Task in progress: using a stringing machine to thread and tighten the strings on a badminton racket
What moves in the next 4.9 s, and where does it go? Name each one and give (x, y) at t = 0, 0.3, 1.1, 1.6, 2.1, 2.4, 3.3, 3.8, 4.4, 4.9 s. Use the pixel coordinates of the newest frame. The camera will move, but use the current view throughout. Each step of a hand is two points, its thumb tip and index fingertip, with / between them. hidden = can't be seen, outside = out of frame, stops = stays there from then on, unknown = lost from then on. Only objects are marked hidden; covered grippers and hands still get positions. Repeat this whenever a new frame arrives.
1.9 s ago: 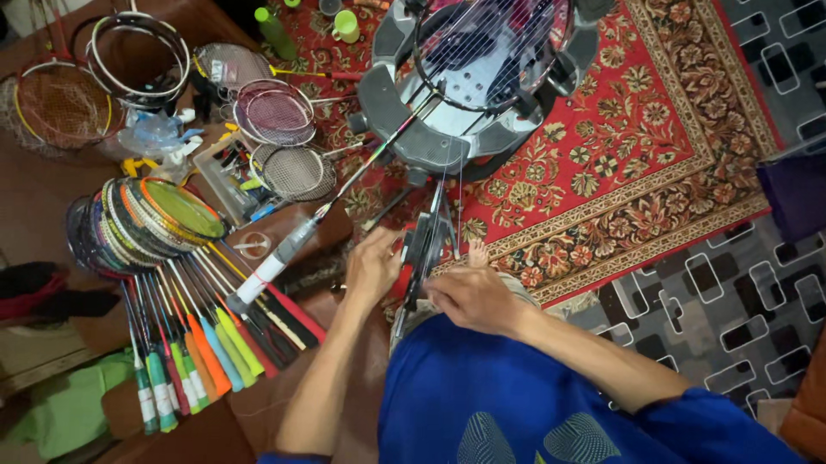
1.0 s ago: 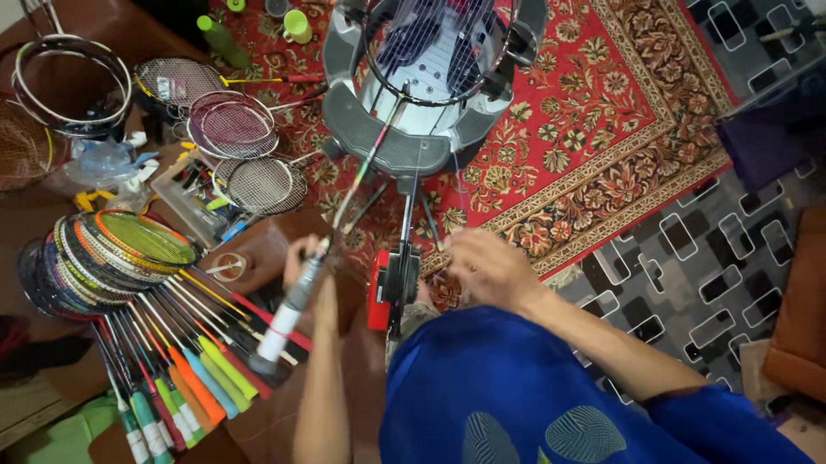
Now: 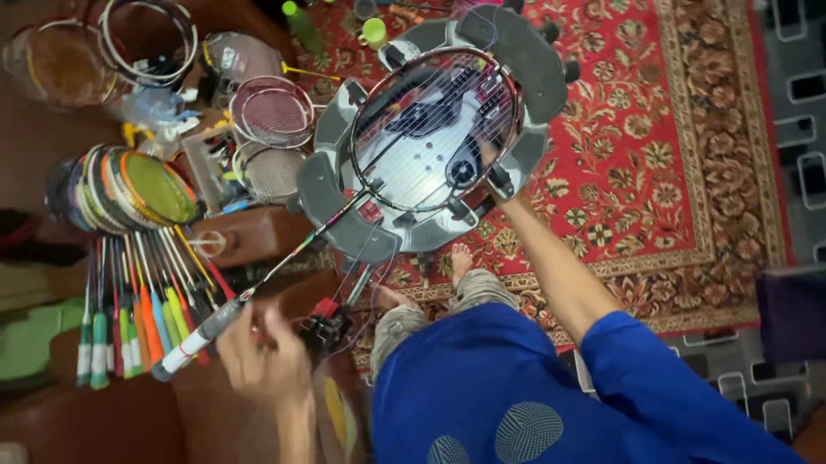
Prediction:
badminton racket with white grip: (369, 191) (372, 188) (369, 188) (373, 188) (374, 188) (372, 189) (369, 187) (376, 182) (386, 183) (386, 183)
grey stringing machine turntable: (432, 139) (433, 138) (436, 136) (439, 136) (439, 134) (438, 135) (432, 134) (416, 150) (399, 172) (399, 172)
red and black crank tensioner: (323, 330) (323, 330) (323, 330) (323, 330) (323, 330) (323, 330) (323, 330) (323, 330) (310, 339) (304, 343)
purple racket string: (368, 264) hidden hidden hidden hidden hidden hidden hidden (362, 298) hidden
black swivel string clamp: (462, 168) (463, 173) (425, 177) (410, 177) (403, 180) (400, 177) (431, 193) stops
left hand: (261, 309)/(248, 304) (345, 235)/(304, 216) (356, 220)/(311, 194) (356, 219)/(311, 194) (356, 217)/(311, 193) (356, 217)/(311, 194) (355, 220)/(310, 195) (317, 277)/(287, 244) (305, 328)/(315, 306) (298, 345)/(298, 316)
right hand: (477, 152)/(477, 137) (452, 189)/(474, 173) (434, 193)/(441, 184) (404, 193)/(412, 163) (387, 183)/(384, 154) (384, 180)/(377, 150) (437, 201)/(451, 151) (393, 277)/(397, 251) (337, 359)/(343, 338) (470, 364)/(494, 345)

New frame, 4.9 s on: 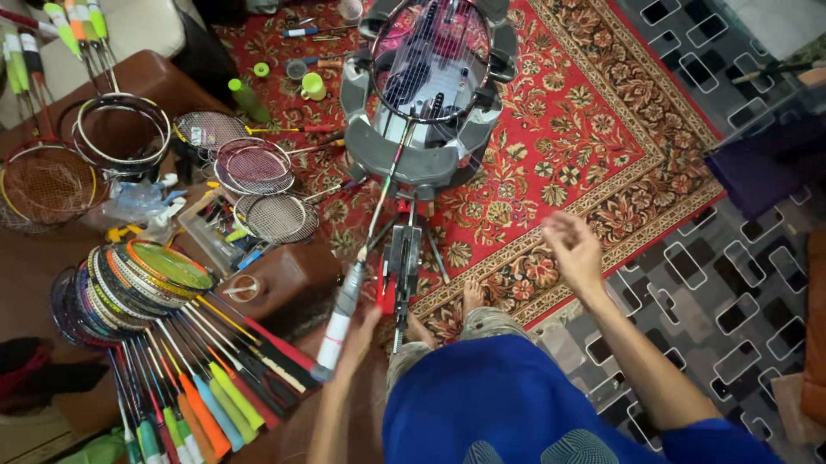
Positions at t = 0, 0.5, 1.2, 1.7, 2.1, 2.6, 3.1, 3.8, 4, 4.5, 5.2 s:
badminton racket with white grip: (412, 120) (431, 122) (438, 122) (439, 121) stops
grey stringing machine turntable: (426, 80) (433, 74) (432, 72) (430, 74) (426, 75) (426, 77) (426, 80) (425, 123) stops
red and black crank tensioner: (399, 268) (401, 260) (401, 260) (401, 260) (401, 260) (401, 260) (401, 260) (401, 260) (396, 267) (404, 248) (412, 246)
orange-handled string hook: hidden hidden hidden (445, 186) (447, 178) (447, 161) (434, 200) (376, 301) (380, 299) (390, 294) (402, 287)
left hand: (380, 311)/(367, 288) (310, 329)/(301, 313) (425, 172)/(414, 156) (437, 154)/(420, 147) (440, 145)/(425, 142) (435, 131)/(430, 133) (428, 166)/(428, 162) (376, 267)/(378, 250) (372, 282)/(374, 247) (385, 246)/(381, 239) (426, 273)/(406, 270)
right hand: (544, 232)/(554, 212) (446, 322)/(443, 295) (442, 335)/(433, 319) (449, 334)/(438, 319) (451, 334)/(444, 320) (450, 333)/(444, 320) (452, 286)/(450, 285) (409, 236)/(414, 231) (406, 292)/(406, 265) (406, 306)/(398, 262) (500, 199)/(504, 178)

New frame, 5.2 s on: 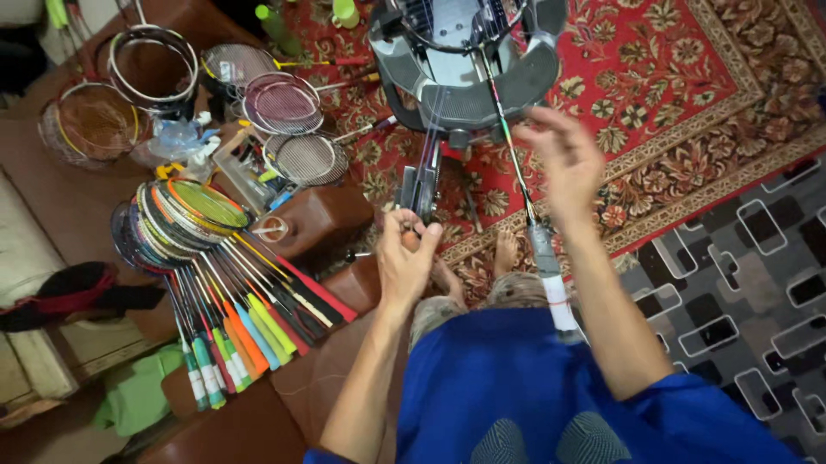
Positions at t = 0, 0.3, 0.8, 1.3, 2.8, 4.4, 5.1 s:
red and black crank tensioner: (418, 196) (416, 193) (411, 208) (412, 238) (404, 247) stops
orange-handled string hook: (409, 238) (406, 240) (379, 239) (360, 238) hidden hidden hidden
black swivel string clamp: hidden hidden hidden hidden outside outside (427, 25)
left hand: (435, 225)/(416, 220) (432, 229)/(415, 222) (349, 215)/(350, 211) (339, 186)/(343, 188) (353, 48)/(355, 59) (348, 17)/(352, 32) (346, 16)/(347, 29)
right hand: (526, 144)/(533, 118) (418, 230)/(436, 170) (409, 220)/(426, 169) (408, 243)/(427, 198) (422, 30)/(409, 20) (454, 30)/outside (433, 69)/(398, 53)

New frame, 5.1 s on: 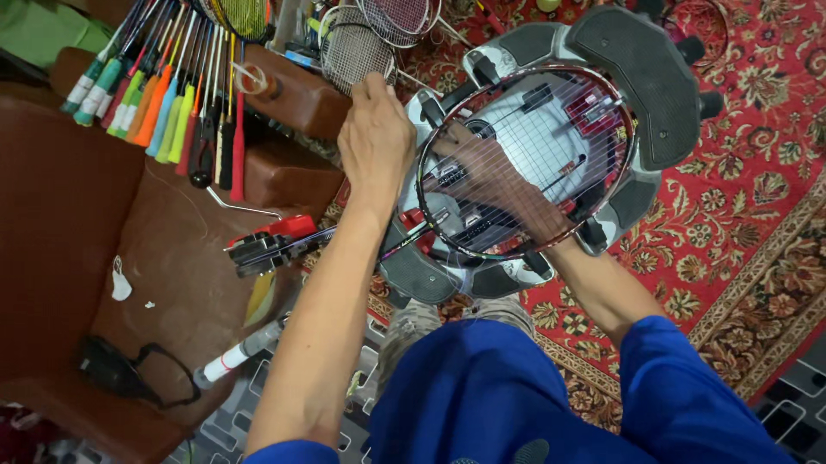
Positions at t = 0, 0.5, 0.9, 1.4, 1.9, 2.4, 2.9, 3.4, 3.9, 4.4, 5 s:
badminton racket with white grip: (430, 224) (430, 224) (430, 224) (430, 224) (430, 224) (430, 224) (430, 224) (386, 261) (439, 283) (497, 308) (580, 227)
grey stringing machine turntable: (532, 157) (532, 157) (532, 157) (532, 157) (532, 157) (532, 157) (532, 157) (466, 204) (459, 212) (435, 225) (494, 179)
red and black crank tensioner: (274, 245) (274, 245) (274, 245) (274, 245) (274, 245) (274, 245) (274, 245) (284, 246) (305, 235) (257, 267) (257, 267)
purple racket string: (323, 235) (323, 235) (323, 235) (323, 235) (371, 272) (411, 303) (446, 329) (387, 209) stops
left hand: (388, 90)/(385, 96) (387, 90)/(385, 96) (387, 92)/(385, 98) (388, 93)/(386, 99) (388, 97)/(384, 106) (389, 94)/(380, 94) (258, 201)/(263, 185) (270, 242)/(291, 229) (280, 230)/(294, 201) (296, 189)/(307, 162) (387, 215)/(387, 196)
right hand: (427, 189)/(424, 145) (423, 188)/(429, 149) (425, 183)/(434, 143) (459, 142)/(454, 117) (513, 76)/(501, 78) (519, 205)/(530, 189) (419, 395)/(415, 375) (217, 372)/(230, 360) (320, 422)/(343, 413) (319, 317)/(345, 287) (493, 207)/(489, 207)

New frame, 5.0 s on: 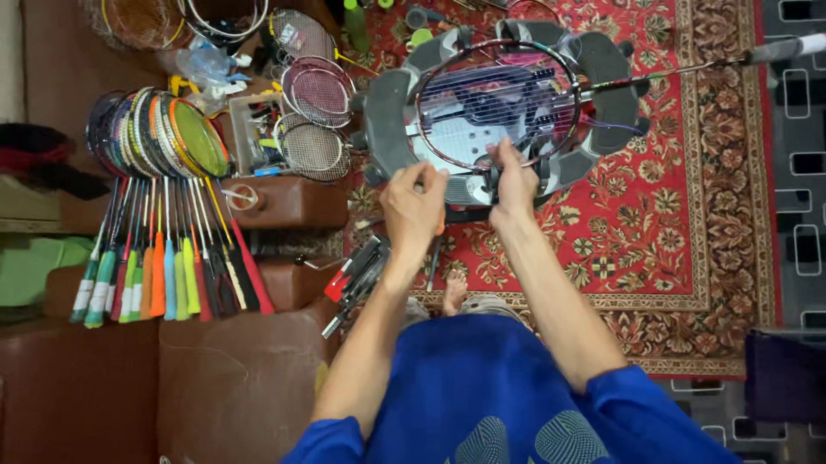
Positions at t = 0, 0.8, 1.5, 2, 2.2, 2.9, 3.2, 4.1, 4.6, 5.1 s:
badminton racket with white grip: (578, 90) (577, 80) (515, 125) stops
grey stringing machine turntable: (497, 111) (496, 115) (504, 135) stops
red and black crank tensioner: (359, 276) (359, 276) (359, 276) (367, 268) (366, 270) (379, 275) (380, 276) (380, 273) (373, 282) (356, 293)
orange-handled string hook: (439, 222) (350, 240) (252, 312) (284, 338) (292, 344) (309, 358) (332, 355) (319, 306) (313, 282) hidden
purple racket string: (609, 126) (490, 174) (358, 227) (429, 226) (432, 227) (457, 243) (457, 242) (457, 243) (458, 244) (443, 260)
left hand: (440, 176)/(429, 169) (367, 199)/(382, 188) (270, 290)/(309, 267) (346, 282)/(362, 252) (357, 262)/(362, 255) (337, 302)/(341, 313) (355, 319)/(348, 313) (356, 321)/(348, 316) (324, 247)/(317, 256) (299, 220)/(303, 226)
right hand: (504, 138)/(499, 146) (510, 140)/(513, 142) (405, 216)/(414, 199) (351, 312)/(349, 306) (358, 313)/(354, 305) (420, 300)/(408, 291) (423, 297)/(409, 291) (424, 297)/(414, 296) (419, 304)/(407, 296) (443, 261)/(444, 234)

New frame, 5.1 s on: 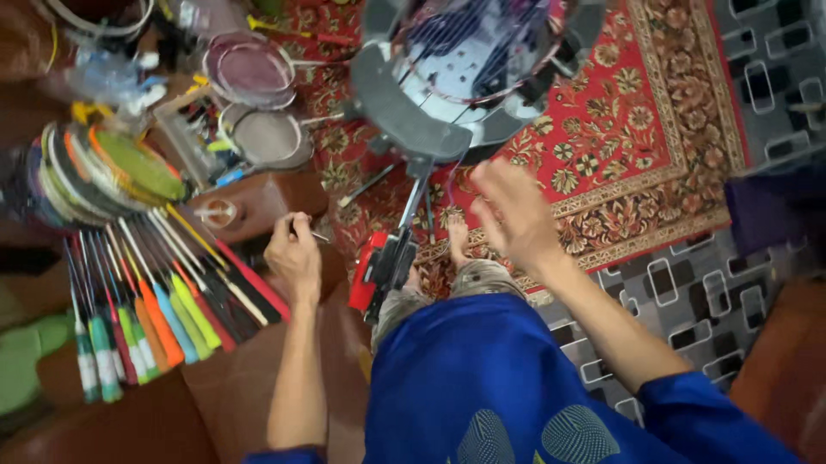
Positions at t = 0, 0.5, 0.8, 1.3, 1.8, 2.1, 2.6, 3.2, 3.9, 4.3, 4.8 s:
black swivel string clamp: hidden hidden hidden hidden hidden hidden hidden (510, 63) (505, 62) (474, 66) (479, 61)
left hand: (298, 213)/(303, 217) (302, 289)/(287, 289) (377, 395)/(380, 390) (442, 399)/(439, 392) (411, 378)/(413, 378) (380, 372)/(385, 375) (284, 368)/(288, 362) (355, 51)/(337, 22) (356, 41)/(344, 15) stops
right hand: (478, 203)/(474, 174) (486, 185)/(488, 141) (482, 180)/(497, 144) (481, 178)/(501, 140) (483, 184)/(493, 143) (487, 185)/(490, 141) (547, 153)/(549, 136) (512, 51)/(522, 44) (500, 95)/(514, 79) (457, 70)/(487, 22) (446, 67)/(462, 33)

